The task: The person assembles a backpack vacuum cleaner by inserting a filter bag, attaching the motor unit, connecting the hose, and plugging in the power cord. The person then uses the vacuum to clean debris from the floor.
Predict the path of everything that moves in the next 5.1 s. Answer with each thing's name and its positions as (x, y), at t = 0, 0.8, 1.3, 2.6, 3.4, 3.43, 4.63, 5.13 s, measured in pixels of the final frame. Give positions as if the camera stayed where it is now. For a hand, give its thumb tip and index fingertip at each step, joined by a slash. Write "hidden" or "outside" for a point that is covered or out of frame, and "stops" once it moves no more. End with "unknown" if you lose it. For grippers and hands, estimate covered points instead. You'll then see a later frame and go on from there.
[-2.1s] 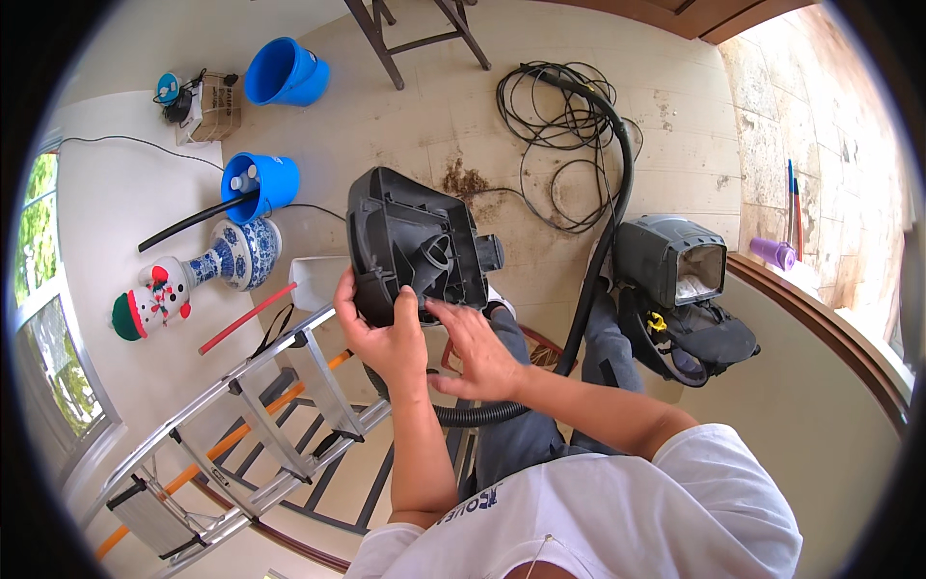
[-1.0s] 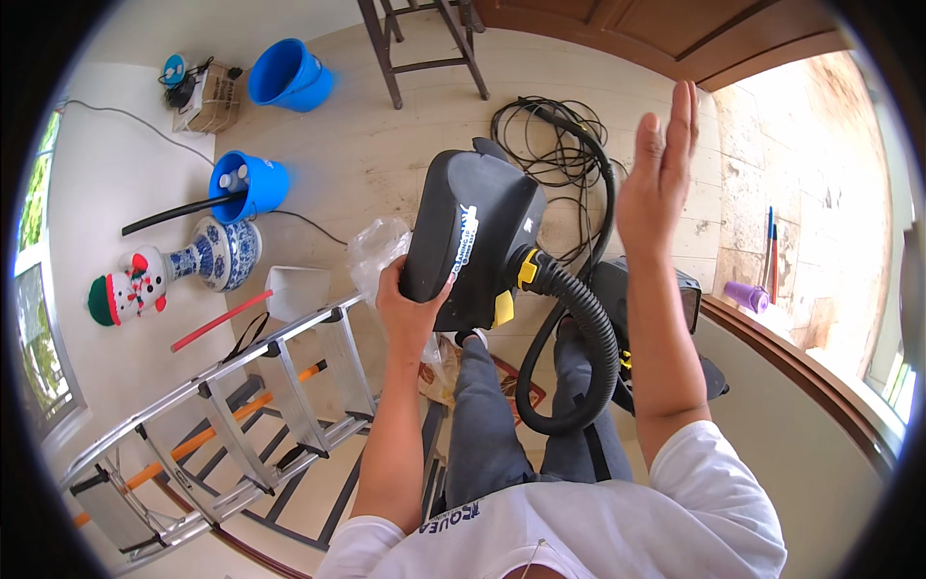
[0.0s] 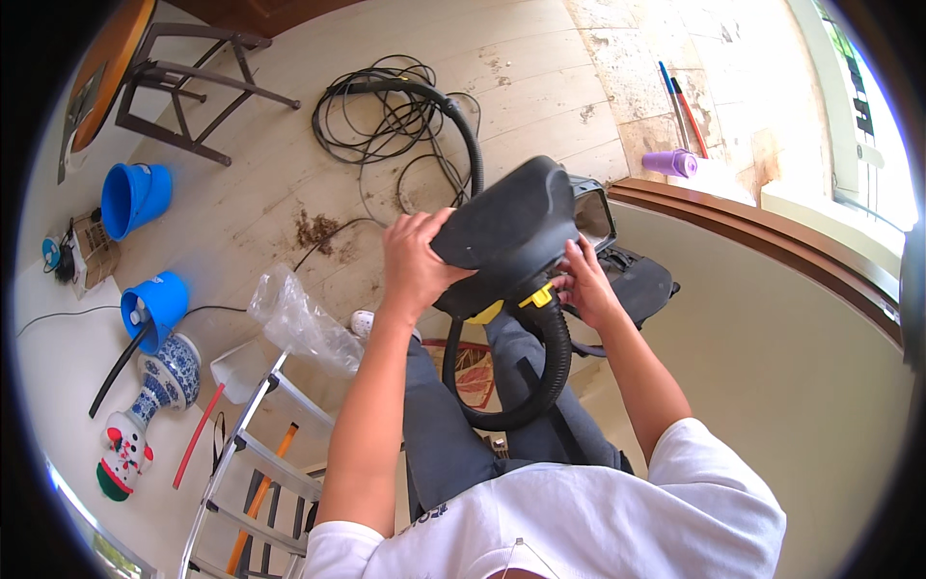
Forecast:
black vacuum lid with logo sticker: (503, 236) (571, 230) (565, 231) (572, 225) (595, 202) (596, 208) (573, 236) (574, 241)
black ribbed vacuum hose with handle: (499, 420) (543, 378) (538, 383) (512, 354) (488, 326) (487, 327) (554, 379) (552, 387)
left hand: (470, 264)/(453, 214) (547, 246)/(519, 216) (535, 249)/(509, 227) (504, 257)/(545, 282) (638, 286)/(622, 296) (641, 289)/(626, 299) (551, 239)/(528, 248) (538, 239)/(511, 245)
right hand: (571, 243)/(571, 237) (615, 229)/(621, 236) (607, 216)/(612, 219) (648, 222)/(623, 218) (674, 204)/(670, 199) (660, 192)/(664, 187) (621, 202)/(618, 211) (623, 210)/(619, 223)

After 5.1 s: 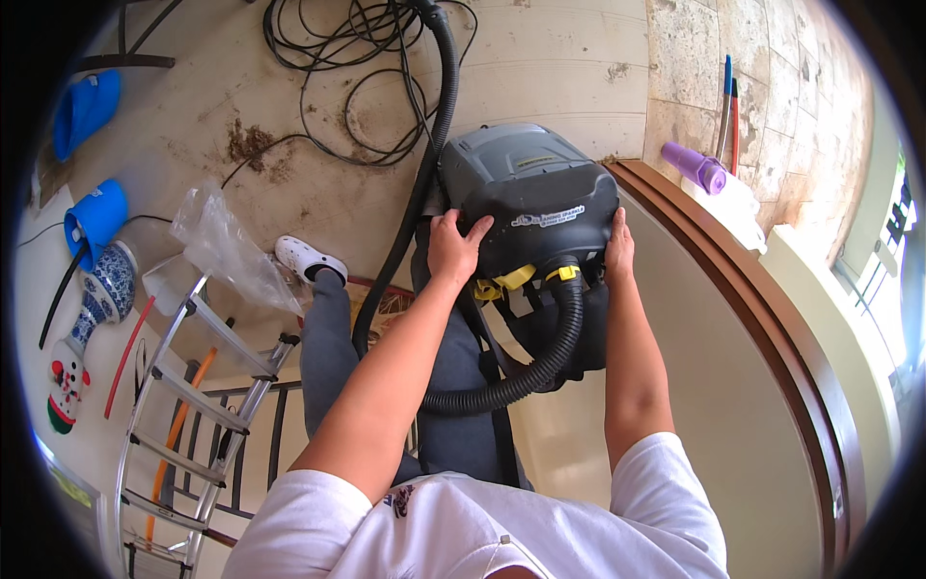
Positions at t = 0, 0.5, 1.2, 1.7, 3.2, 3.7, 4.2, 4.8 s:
black vacuum lid with logo sticker: (541, 227) (517, 216) (575, 210) (566, 214) (536, 236) (536, 230) stops
black ribbed vacuum hose with handle: (456, 402) (398, 416) (401, 381) (291, 107) stops
gray backpack vacuum body: (503, 159) (503, 159) (503, 159) (503, 159) (484, 176) (488, 172) (493, 175) (493, 168)
left hand: (491, 217)/(458, 210) (461, 137)/(437, 124) (661, 302)/(671, 257) (516, 284)/(502, 267) (497, 256)/(448, 213) (509, 249)/(462, 210) (493, 245)/(450, 205) (281, 327)/(261, 323)
right hand: (617, 208)/(607, 217) (582, 258)/(548, 245) (501, 261)/(484, 229) (506, 246)/(457, 246) (617, 202)/(608, 196) (623, 191)/(605, 201) (621, 182)/(622, 186) (659, 172)/(646, 177)

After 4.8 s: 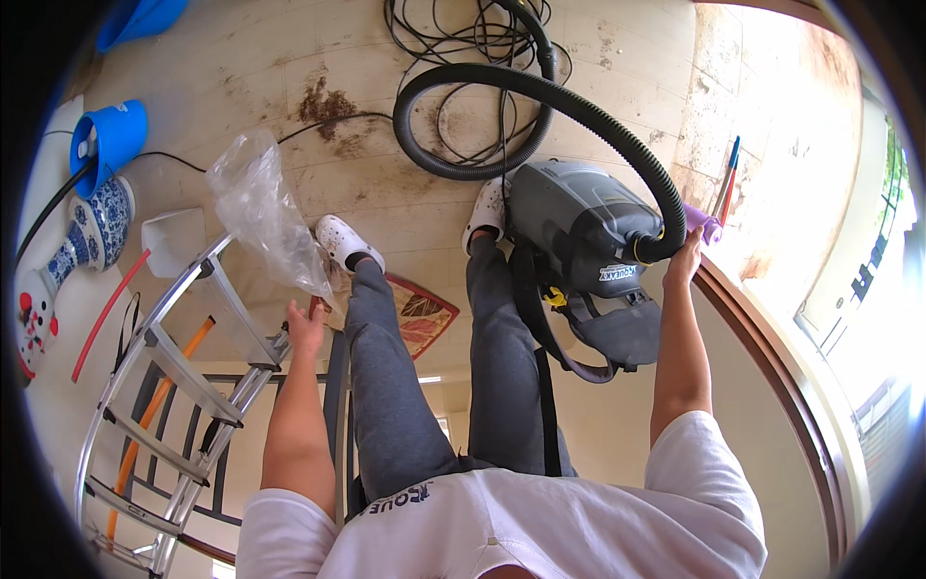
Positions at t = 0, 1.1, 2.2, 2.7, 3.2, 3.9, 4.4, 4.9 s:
black vacuum lid with logo sticker: (615, 249) (615, 249) (615, 249) (615, 249) (600, 248) stops
gray backpack vacuum body: (561, 210) (561, 210) (561, 210) (561, 210) (576, 191) (582, 195) stops
left hand: (321, 307)/(293, 300) (257, 286)/(234, 273) (369, 237)/(356, 223) (582, 199)/(571, 199) (579, 198)/(564, 199) (580, 198)/(564, 198) (581, 193)/(559, 198) (586, 193)/(562, 195)
right hand: (702, 227)/(685, 228) (491, 328)/(520, 309) (629, 314)/(627, 311) (653, 234)/(640, 235) (628, 226)/(610, 227) (607, 200)/(586, 201) (620, 222)/(597, 219) (608, 215)/(588, 216)

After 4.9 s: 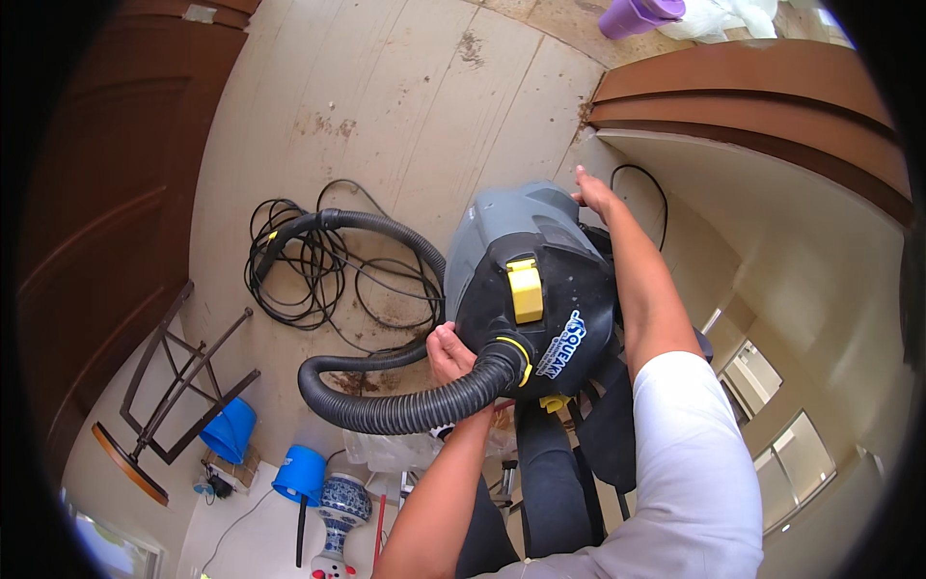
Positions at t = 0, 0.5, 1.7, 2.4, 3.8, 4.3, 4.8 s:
black vacuum lid with logo sticker: (535, 318) (532, 318) (540, 317) (539, 319) (519, 350) stops
black ribbed vacuum hose with handle: (310, 379) (310, 379) (310, 379) (310, 379) (310, 379) (372, 319) (367, 331)
gray backpack vacuum body: (506, 232) (492, 248) (502, 234) (506, 231) (476, 304) stops
left hand: (438, 328)/(449, 327) (458, 320)/(461, 321) (473, 326)/(461, 319) (466, 331)/(455, 319) (475, 367)/(458, 349) (367, 404)/(367, 394) (303, 400)/(303, 390)
right hand: (576, 163)/(575, 180) (437, 156)/(453, 146) (596, 182)/(613, 180) (572, 172)/(578, 195) (435, 493)/(445, 483) (390, 219)/(393, 197) (349, 217)/(350, 202)

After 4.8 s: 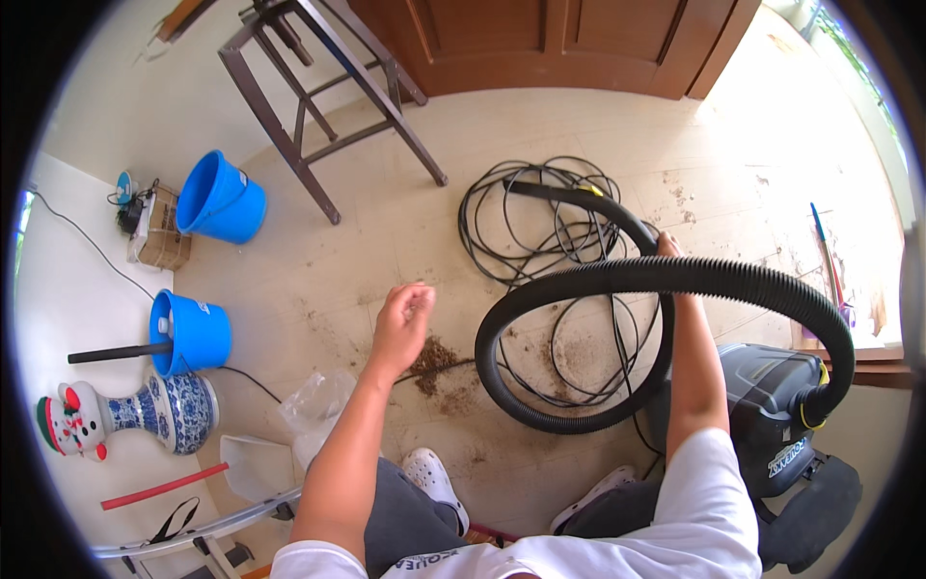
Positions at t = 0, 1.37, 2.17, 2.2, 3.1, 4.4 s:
black ribbed vacuum hose with handle: (488, 340) (528, 479) (570, 383) (570, 381) (576, 389) (574, 371)
black crevice nozzle: (527, 188) (492, 196) (348, 187) (344, 191) (361, 193) (430, 183)
left hand: (429, 289)/(426, 285) (383, 132)/(507, 144) (318, 188)/(328, 186) (317, 189)/(326, 187) (326, 194)/(332, 197) (389, 175)/(426, 161)
right hand: (644, 251)/(658, 245) outside/(819, 530) (572, 437)/(586, 381) (574, 433)/(586, 376) (542, 387)/(553, 349) (555, 364)/(567, 337)

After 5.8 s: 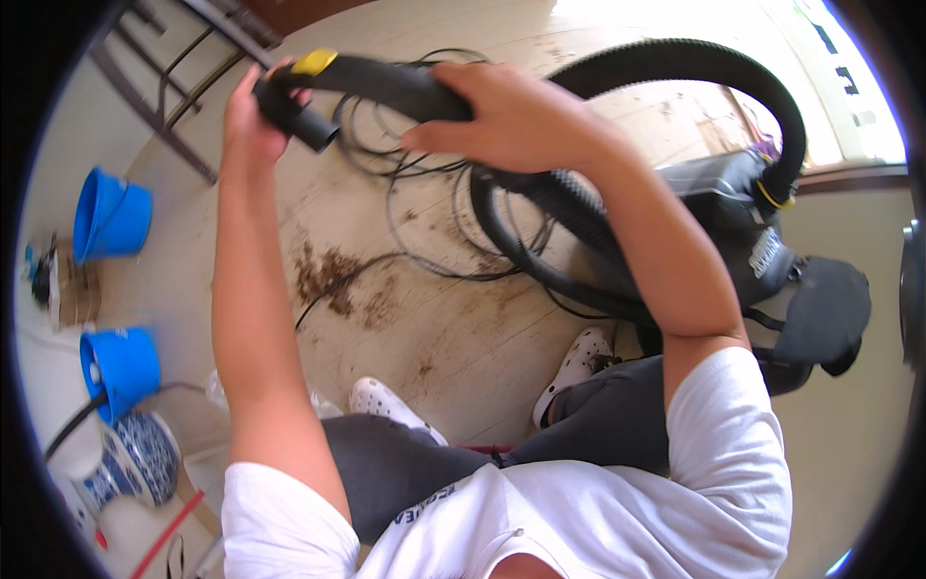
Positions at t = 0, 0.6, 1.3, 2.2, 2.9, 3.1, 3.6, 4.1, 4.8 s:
black ribbed vacuum hose with handle: (485, 195) (570, 79) (600, 77) (664, 57) (509, 110) (471, 147) (493, 150) (488, 161) (475, 210)
black crevice nozzle: (295, 116) (245, 129) hidden hidden (254, 180) (291, 236) (301, 309) (348, 391) (341, 390)
long black power cord: (420, 166) (420, 166) (420, 166) (420, 166) (420, 166) (420, 166) (410, 138) (418, 142) (417, 146)
left hand: (253, 69)/(292, 61) (199, 106)/(230, 88) (197, 111)/(219, 86) (173, 117)/(207, 107) (206, 132)/(227, 137) (259, 185)/(279, 203) (316, 322)/(305, 318) (388, 383)/(377, 400) (365, 375)/(360, 388)
right hand: (415, 145)/(448, 106) (409, 175)/(436, 120) (386, 224)/(412, 170) (408, 175)/(421, 144) (393, 192)/(402, 147) (408, 224)/(420, 189) (429, 220)/(445, 195) (438, 250)/(454, 232) (441, 364)/(428, 332)

